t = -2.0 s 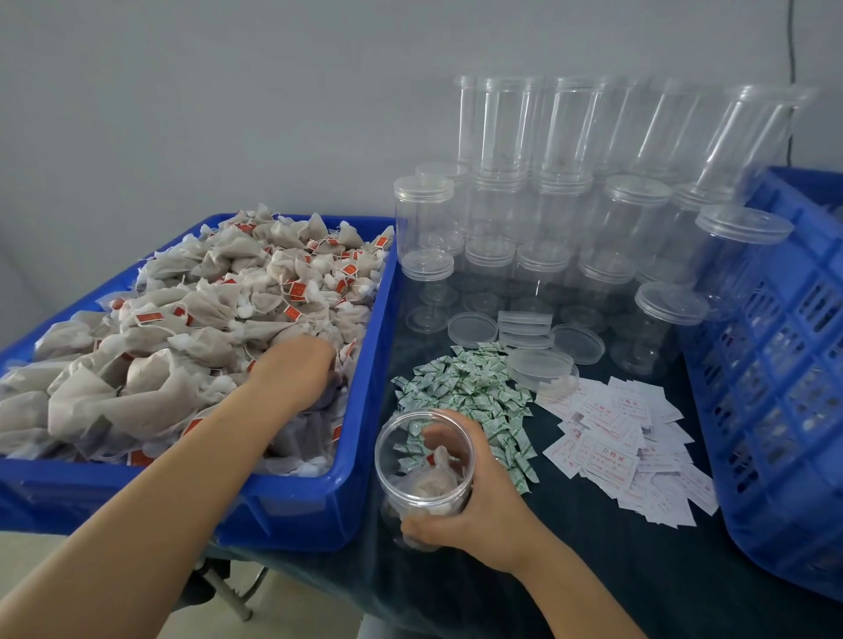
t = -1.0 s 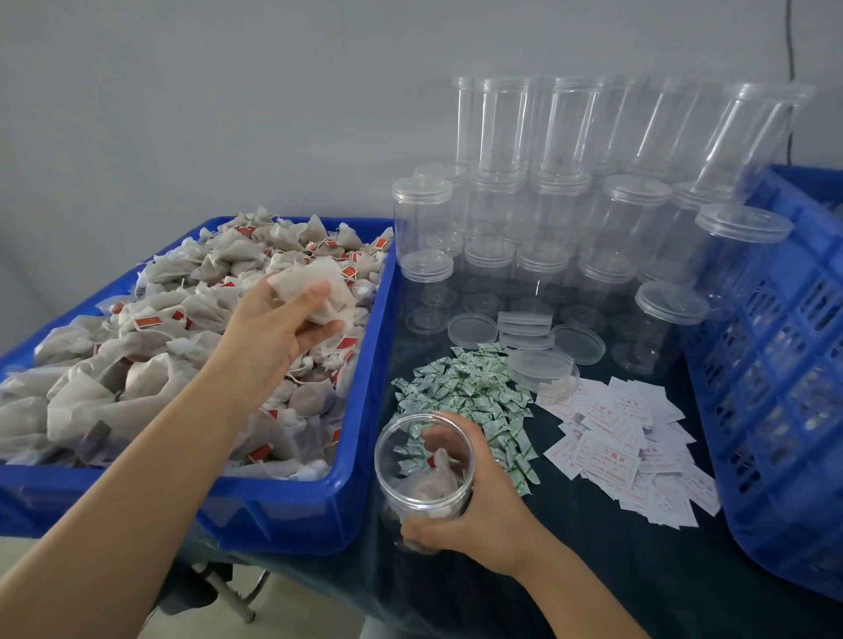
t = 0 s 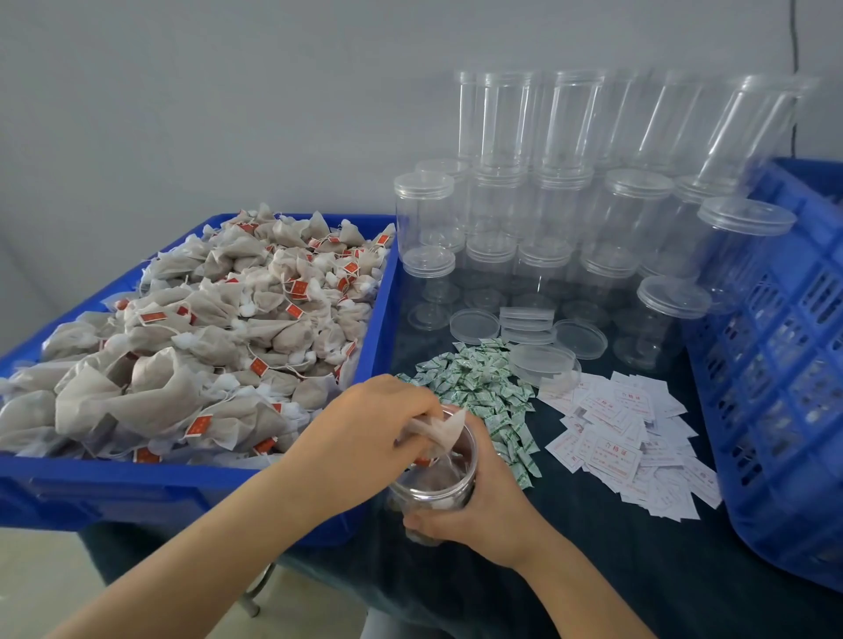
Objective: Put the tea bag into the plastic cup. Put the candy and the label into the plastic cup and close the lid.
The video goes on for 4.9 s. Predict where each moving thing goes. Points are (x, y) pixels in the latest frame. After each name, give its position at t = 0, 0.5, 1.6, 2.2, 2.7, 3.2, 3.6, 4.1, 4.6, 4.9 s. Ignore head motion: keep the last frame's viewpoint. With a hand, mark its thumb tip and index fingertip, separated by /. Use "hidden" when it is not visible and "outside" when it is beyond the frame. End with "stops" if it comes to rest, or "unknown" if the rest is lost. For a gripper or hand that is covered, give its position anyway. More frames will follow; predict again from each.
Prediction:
clear plastic cup: (433, 480) (435, 480) (436, 481) (439, 472) (437, 469) (431, 484) (480, 484) (586, 501) stops
white tea bag: (439, 432) (440, 442) (444, 471) (445, 464) (444, 465) (426, 476) (472, 475) (576, 493) stops
left hand: (432, 432)/(440, 426) (407, 478)/(425, 460) (458, 446)/(448, 441) (480, 535)/(440, 497) (484, 540)/(426, 509) (503, 408)/(454, 430) (464, 373)/(455, 372) (461, 404)/(464, 403) (481, 402)/(480, 405) (540, 389)/(541, 391)
right hand: (403, 519)/(421, 415) (406, 518)/(423, 412) (410, 524)/(426, 414) (408, 508)/(430, 423) (407, 506)/(428, 412) (403, 523)/(424, 418) (458, 538)/(474, 425) (555, 561)/(575, 448) (557, 559)/(582, 445) (555, 557)/(576, 449)

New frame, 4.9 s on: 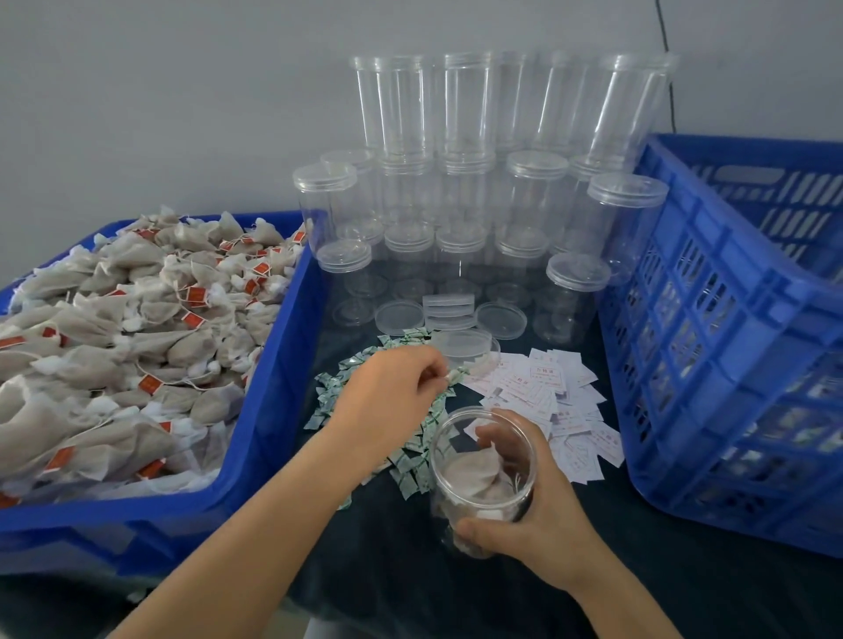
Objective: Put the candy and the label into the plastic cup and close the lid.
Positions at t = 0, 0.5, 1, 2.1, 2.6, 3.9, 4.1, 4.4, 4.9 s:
white tea bag: (473, 472) (469, 484) (484, 489) (476, 468) (475, 469) (476, 468) (476, 469) (476, 469) (461, 483)
small green candy packet: hidden (491, 463) (495, 477) (491, 495) stops
white label with red print: hidden hidden hidden hidden hidden (455, 377) (466, 347) (488, 357) (494, 462)
left hand: (442, 375)/(444, 376) (476, 434)/(488, 442) (465, 453)/(467, 468) (499, 426)/(490, 420) (497, 412)/(487, 414) (465, 364)/(442, 376) (459, 335)/(462, 343) (476, 347)/(467, 353) (491, 443)/(488, 451)
right hand: (454, 539)/(473, 430) (454, 526)/(472, 420) (457, 526)/(477, 417) (460, 522)/(482, 416) (460, 533)/(480, 418) (461, 535)/(478, 428) (459, 536)/(477, 430) (461, 535)/(480, 433) (462, 532)/(483, 425)

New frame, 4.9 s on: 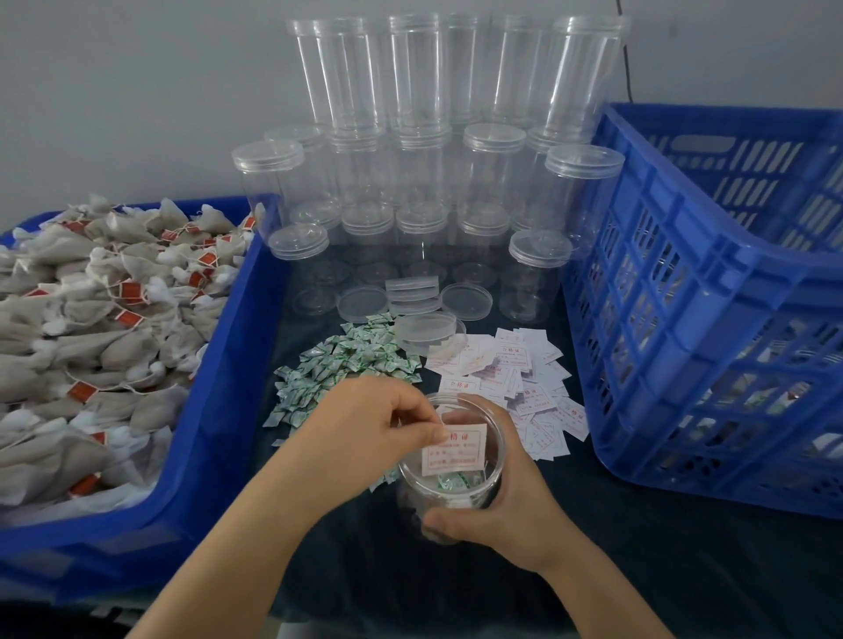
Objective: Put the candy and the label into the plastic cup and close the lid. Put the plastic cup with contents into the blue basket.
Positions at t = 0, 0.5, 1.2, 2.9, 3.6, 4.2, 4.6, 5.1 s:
clear plastic cup: (449, 468) (450, 469) (447, 470) (820, 12) (716, 241) hidden hidden hidden
white tea bag: (424, 472) hidden hidden outside hidden hidden hidden hidden
white label with red print: (454, 449) (449, 449) (450, 451) outside hidden hidden hidden hidden
left hand: (451, 429)/(448, 438) (456, 421)/(451, 404) (457, 416)/(449, 403) (485, 347)/(469, 300) (456, 314)/(446, 280) (462, 329)/(454, 295) (445, 337)/(438, 299) (439, 342)/(433, 302)
right hand: (427, 522)/(446, 410) (424, 525)/(444, 407) (420, 537)/(450, 396) (796, 16)/outside (672, 228)/(692, 187) (655, 273)/(667, 231) (702, 213)/(714, 219) (553, 137)/(593, 129)

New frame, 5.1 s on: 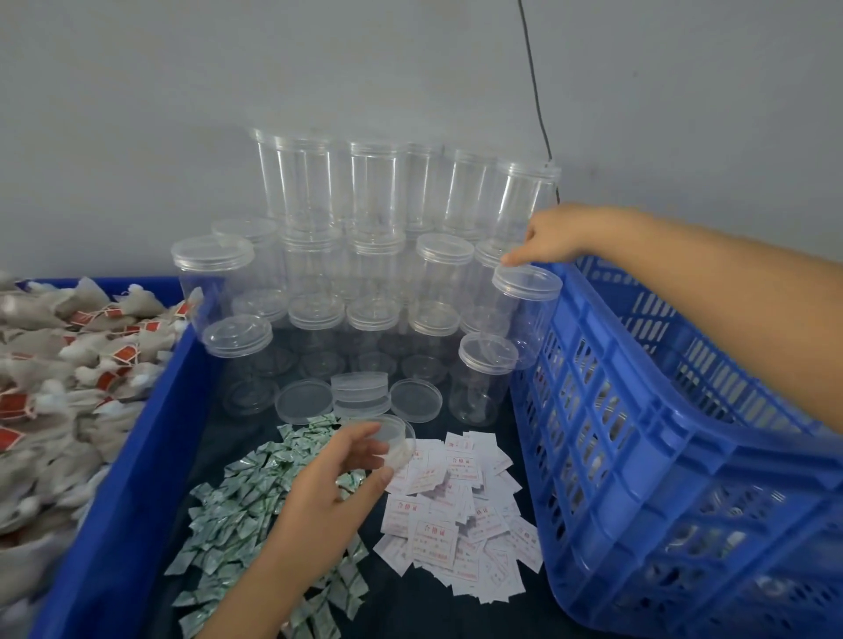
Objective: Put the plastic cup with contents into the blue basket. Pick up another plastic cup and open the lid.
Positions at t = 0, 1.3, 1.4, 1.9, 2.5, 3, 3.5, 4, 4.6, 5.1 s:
clear plastic cup: (520, 319) (358, 550) (351, 556) (350, 600) (306, 541) (313, 552) (336, 597) (299, 557) (254, 515) (252, 515)
clear round lid: (527, 281) (362, 492) (354, 503) (370, 539) (375, 548) (372, 556) (367, 543) (343, 376) (311, 393) (305, 391)
left hand: (387, 471)/(383, 427) (389, 625)/(298, 497) (370, 630)/(296, 507) outside/(350, 532) (292, 605)/(323, 515) outside/(321, 516) outside/(323, 502) (332, 617)/(262, 495) (287, 579)/(177, 469) (291, 577)/(189, 468)
right hand: (500, 261)/(535, 253) (297, 545)/(355, 496) (295, 553)/(338, 516) (340, 604)/(326, 485) (371, 481)/(370, 583) (361, 631)/(325, 497) (418, 556)/(329, 539) (319, 405)/(359, 354) (285, 404)/(326, 369) (240, 405)/(260, 397)

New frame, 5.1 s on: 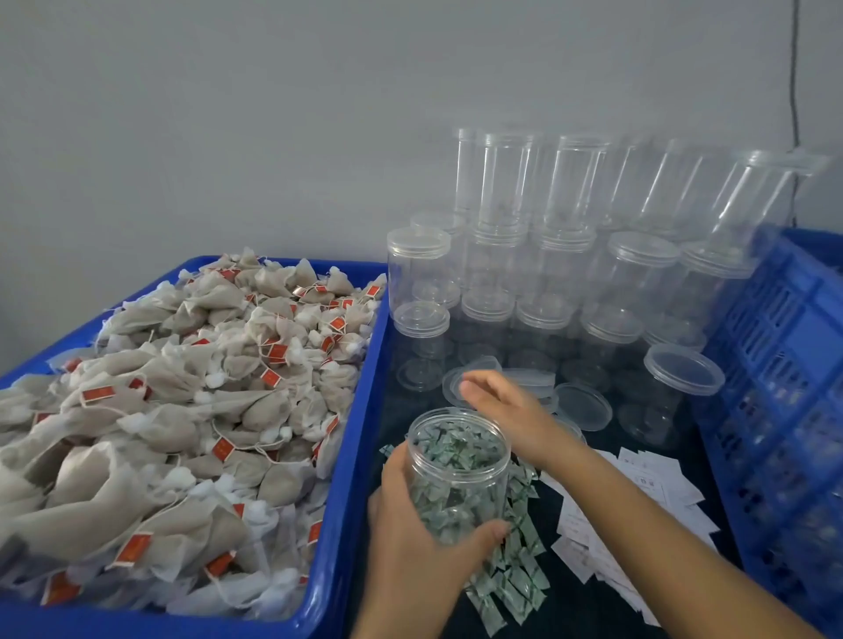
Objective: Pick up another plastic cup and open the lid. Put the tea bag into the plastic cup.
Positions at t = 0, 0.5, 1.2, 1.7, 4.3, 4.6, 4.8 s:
clear plastic cup: (456, 484) (458, 586) (401, 622) (405, 613) (414, 607) stops
white tea bag: hidden hidden hidden (307, 436) hidden outside outside
left hand: (527, 551)/(422, 429) outside/(437, 507) (295, 480)/(302, 470) (309, 441)/(306, 434) unknown
right hand: (449, 381)/(451, 377) outside/(455, 493) outside/(408, 529) outside/(409, 531) outside/(415, 521) outside/(412, 527) outside/(412, 531)

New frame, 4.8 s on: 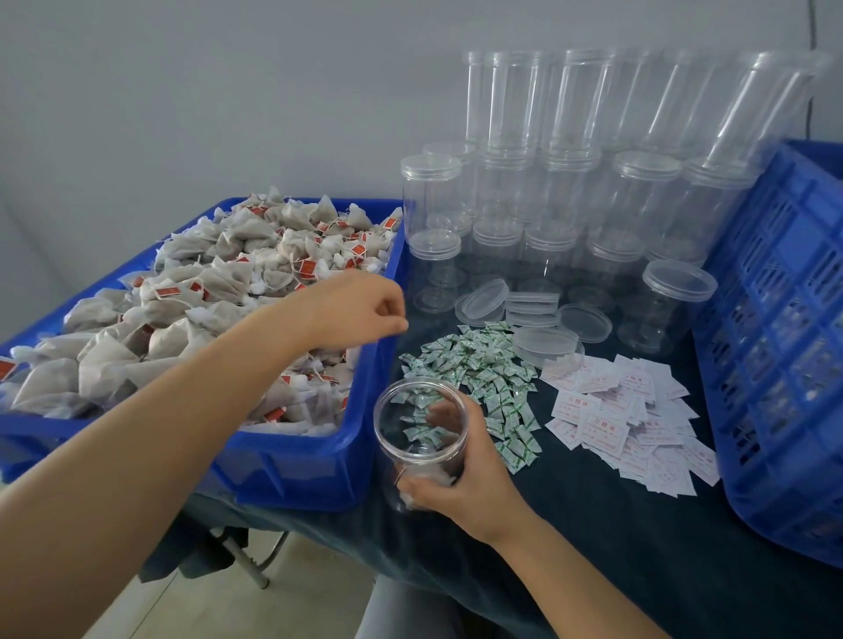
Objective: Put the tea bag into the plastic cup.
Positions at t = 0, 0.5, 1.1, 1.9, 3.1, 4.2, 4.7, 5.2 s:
white tea bag: hidden hidden hidden (283, 281) (429, 426) hidden hidden (419, 448)
left hand: (408, 320)/(400, 324) (305, 312)/(312, 299) (298, 322)/(289, 316) (277, 265)/(279, 262) (428, 399)/(437, 404) unknown

